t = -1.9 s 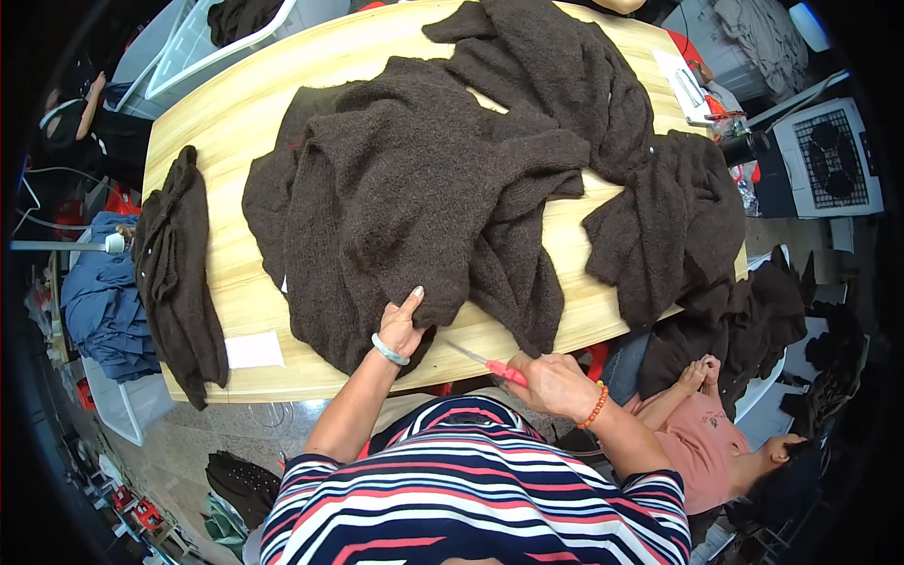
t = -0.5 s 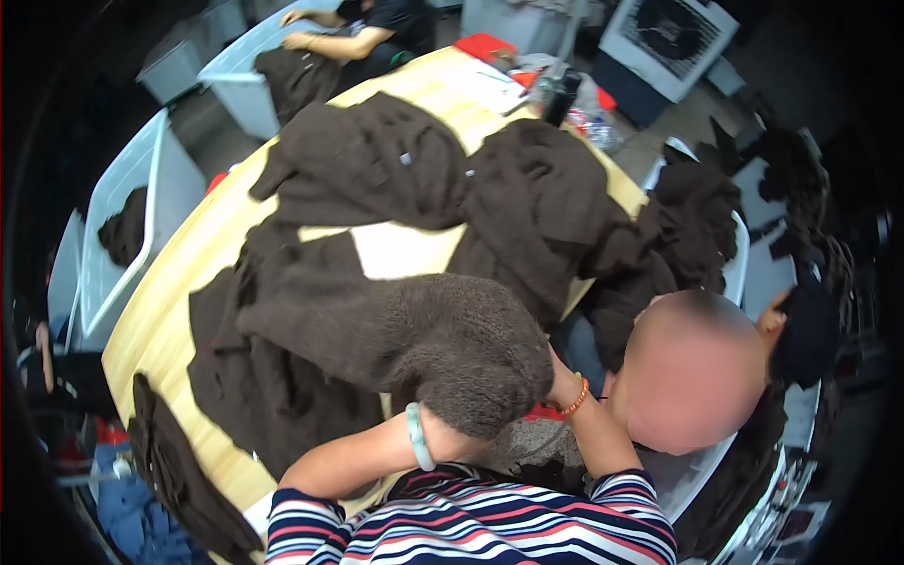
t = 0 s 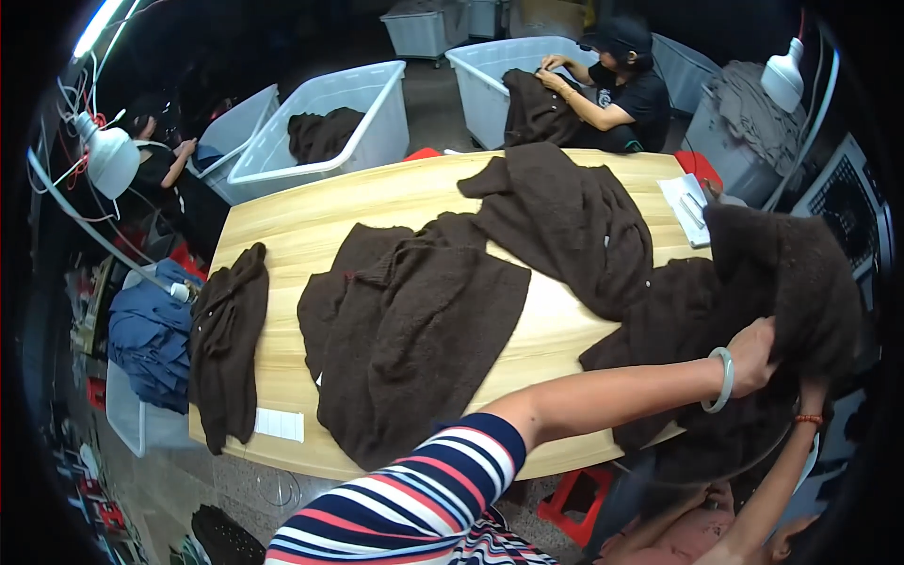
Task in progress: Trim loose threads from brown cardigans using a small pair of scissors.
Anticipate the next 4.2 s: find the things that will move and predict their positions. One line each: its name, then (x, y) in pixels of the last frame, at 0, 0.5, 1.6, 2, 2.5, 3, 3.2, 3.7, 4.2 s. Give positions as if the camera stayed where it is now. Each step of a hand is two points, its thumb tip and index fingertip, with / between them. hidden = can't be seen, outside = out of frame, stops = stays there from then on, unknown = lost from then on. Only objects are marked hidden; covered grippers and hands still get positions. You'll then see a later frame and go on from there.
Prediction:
red-handled trimming tool: (625, 462) (651, 436) (526, 409) (524, 409) (472, 405) (481, 416) (485, 420) (491, 424) (417, 398)
brown knit cardigan: (777, 297) (661, 321) stops
brown knit cardigan: (421, 332) (421, 332) (357, 320) (361, 328) (326, 307) (351, 343) (348, 340) (343, 324) (317, 312)
left hand: (772, 360)/(775, 341) (558, 381)/(562, 373) (463, 366)/(461, 334) (316, 278)/(317, 275) (383, 415)/(393, 394) (274, 412)/(277, 406) (296, 410)/(296, 396) (358, 275)/(361, 270) (357, 351)/(354, 325)
right hand: (769, 364)/(771, 356) (637, 446)/(647, 436) (521, 428)/(529, 406) (518, 427)/(528, 406) (473, 422)/(474, 400) unknown

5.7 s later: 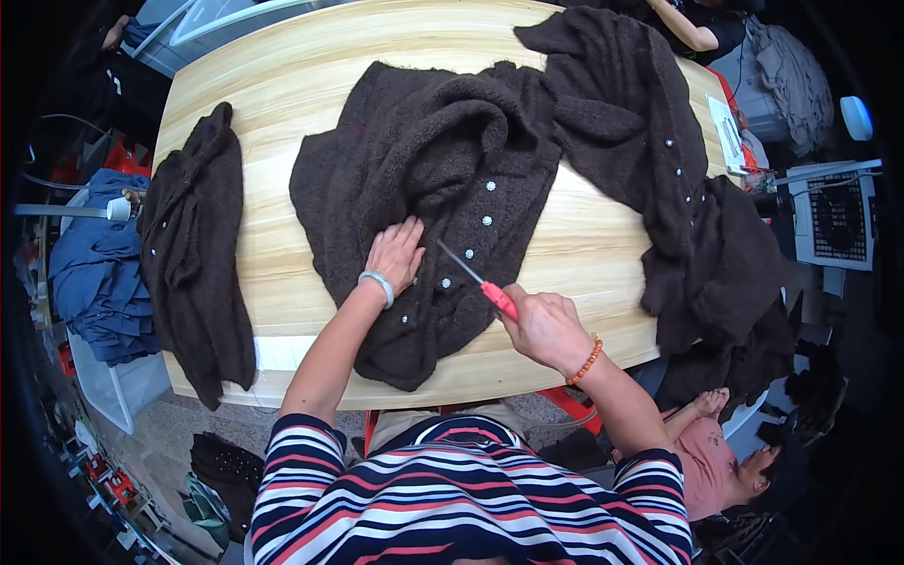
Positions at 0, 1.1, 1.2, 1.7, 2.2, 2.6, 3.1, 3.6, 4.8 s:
red-handled trimming tool: (490, 290) (475, 294) (472, 297) (499, 311) (515, 328) (479, 228) (575, 125) (583, 214) (604, 242)
brown knit cardigan: (407, 205) (398, 208) (395, 205) (400, 216) (404, 202) (330, 219) (467, 174) (433, 204) (473, 187)
left hand: (420, 252)/(419, 218) (404, 234)/(402, 220) (404, 231)/(403, 221) (420, 335)/(404, 285) (341, 288)/(336, 250) (266, 217)/(288, 187) (376, 300)/(366, 278) (406, 290)/(392, 279) (487, 304)/(487, 274)
right hand: (503, 314)/(512, 303) (489, 315)/(495, 303) (487, 317)/(496, 307) (509, 331)/(514, 320) (526, 345)/(531, 335) (493, 255)/(495, 236) (588, 146)/(595, 142) (586, 239)/(592, 226) (598, 262)/(600, 254)

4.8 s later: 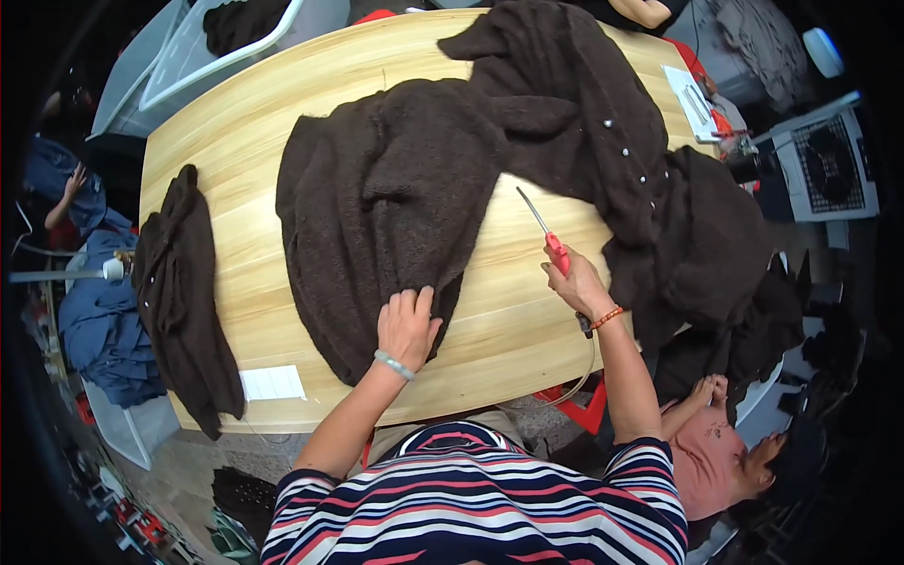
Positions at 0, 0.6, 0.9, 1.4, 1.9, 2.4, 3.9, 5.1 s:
red-handled trimming tool: (552, 243) (482, 374) (480, 368) (474, 377) (513, 360) (515, 345) (501, 354) (475, 359)
brown knit cardigan: (403, 212) (400, 220) (403, 219) (403, 216) (411, 217) (403, 208) (398, 215) (365, 230)
left hand: (434, 323)/(427, 295) (404, 310)/(404, 305) (401, 316)/(403, 309) (400, 328)/(405, 310) (451, 304)/(446, 264) (427, 256)/(427, 252) (423, 271)/(430, 274) (285, 309)/(285, 288)
right hand: (547, 265)/(551, 256) (496, 392)/(494, 371) (492, 392)/(494, 379) (490, 394)/(494, 381) (521, 377)/(521, 362) (525, 362)/(527, 350) (513, 372)/(518, 359) (487, 376)/(486, 360)

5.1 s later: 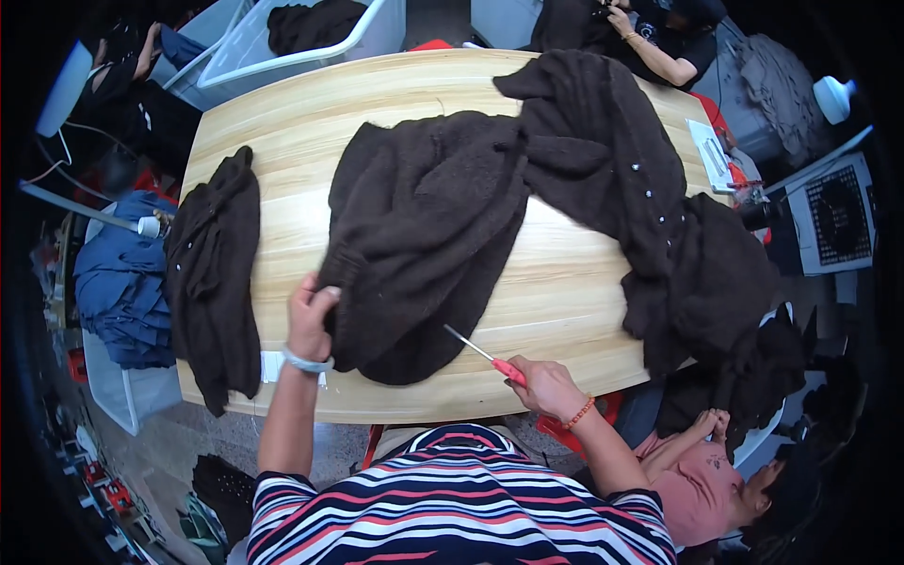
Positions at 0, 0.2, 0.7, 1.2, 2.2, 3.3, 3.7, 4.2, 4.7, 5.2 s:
red-handled trimming tool: (501, 366) hidden hidden hidden (516, 308) (491, 346) (489, 356) (479, 342) (481, 304) (469, 305)
brown knit cardigan: (421, 233) (424, 296) (727, 267) (734, 281) (707, 286) stops
brown knit cardigan: (445, 325) (445, 325) (445, 325) (445, 325) (445, 325) (413, 258) stops
left hand: (336, 290)/(339, 272) (373, 371)/(347, 300) (694, 310)/(685, 263) (697, 301)/(695, 289) (458, 269)/(459, 239) (439, 330)/(432, 294) (421, 356)/(421, 334) (419, 315)/(423, 295) (417, 280)/(420, 260) (415, 273)/(416, 245)
right hand: (511, 383)/(511, 368) (474, 373)/(466, 353) (748, 280)/(757, 251) (717, 353)/(724, 347) (529, 325)/(533, 314) (507, 363)/(514, 351) (502, 371)/(503, 354) (489, 355)/(491, 341) (490, 325)/(499, 316) (480, 320)/(484, 309)

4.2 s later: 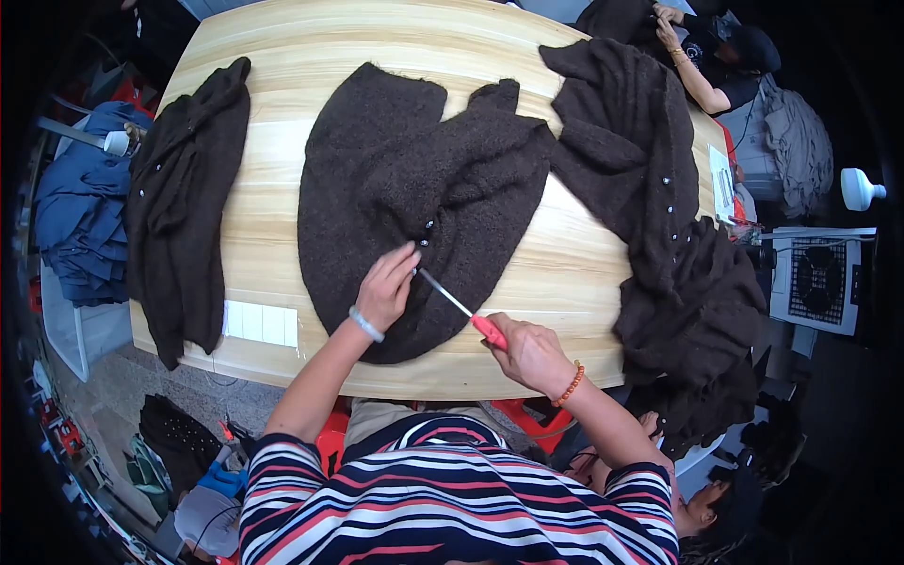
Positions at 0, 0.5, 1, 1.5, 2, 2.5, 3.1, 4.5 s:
red-handled trimming tool: (480, 323) (487, 282) (474, 280) (500, 246) (529, 257) (574, 236) (564, 318) (520, 273)
brown knit cardigan: (417, 215) (414, 207) (407, 209) (392, 201) (402, 202) (420, 217) (437, 226) (437, 226)
left hand: (409, 279)/(418, 258) (409, 238)/(417, 215) (409, 229)/(417, 199) (302, 203)/(304, 178) (440, 269)/(436, 242) (371, 316)/(375, 292) (464, 302)/(473, 267) (486, 278)/(498, 250)
right hand: (490, 339)/(492, 324) (495, 307)/(503, 297) (484, 299)/(489, 287) (497, 265)/(499, 243) (520, 275)/(528, 250) (562, 256)/(577, 230) (560, 334)/(569, 311) (521, 295)/(533, 288)

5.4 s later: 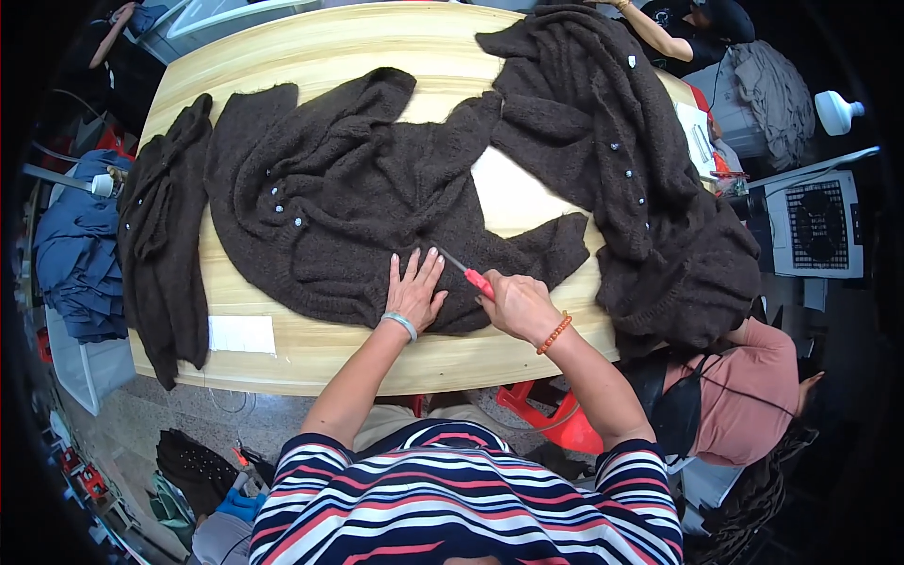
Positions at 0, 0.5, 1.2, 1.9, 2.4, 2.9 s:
red-handled trimming tool: (473, 277) (464, 289) (456, 291) (437, 279) (457, 294) (482, 293)
brown knit cardigan: (379, 212) (379, 212) (379, 212) (394, 204) (403, 206) (370, 206)
left hand: (442, 293)/(440, 256) (442, 292)/(441, 258) (409, 283)/(414, 260) (382, 224)/(377, 225) (387, 222)/(393, 213) (412, 235)/(408, 199)
right hand: (481, 297)/(494, 291) (467, 312)/(479, 300) (464, 314)/(475, 304) (444, 305)/(456, 297) (460, 316)/(467, 312) (482, 312)/(492, 302)

